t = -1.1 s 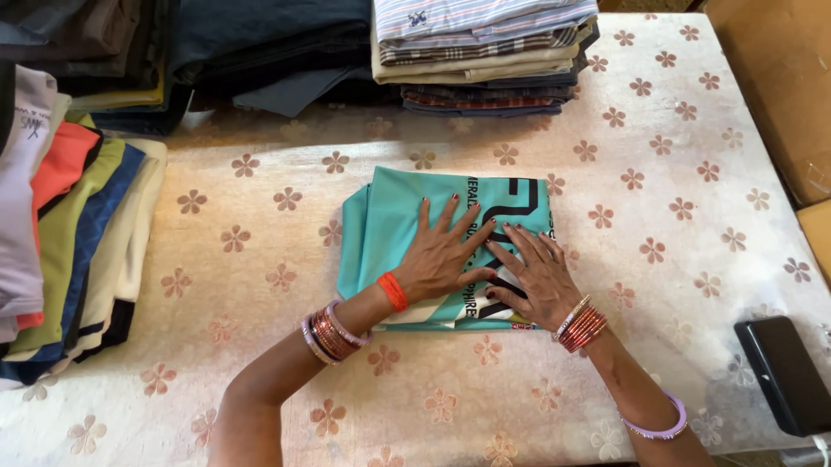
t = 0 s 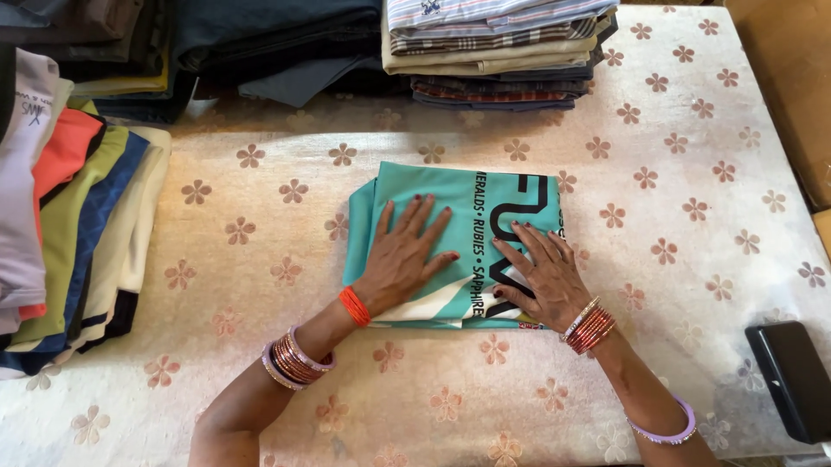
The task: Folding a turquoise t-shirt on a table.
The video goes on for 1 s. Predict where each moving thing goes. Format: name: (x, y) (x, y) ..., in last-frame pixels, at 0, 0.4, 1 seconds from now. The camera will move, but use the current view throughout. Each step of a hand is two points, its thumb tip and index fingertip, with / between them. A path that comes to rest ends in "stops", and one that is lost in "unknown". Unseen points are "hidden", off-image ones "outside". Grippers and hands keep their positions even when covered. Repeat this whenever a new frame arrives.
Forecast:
left hand: (456, 257)/(450, 209) (465, 279)/(453, 218) (489, 360)/(521, 305)

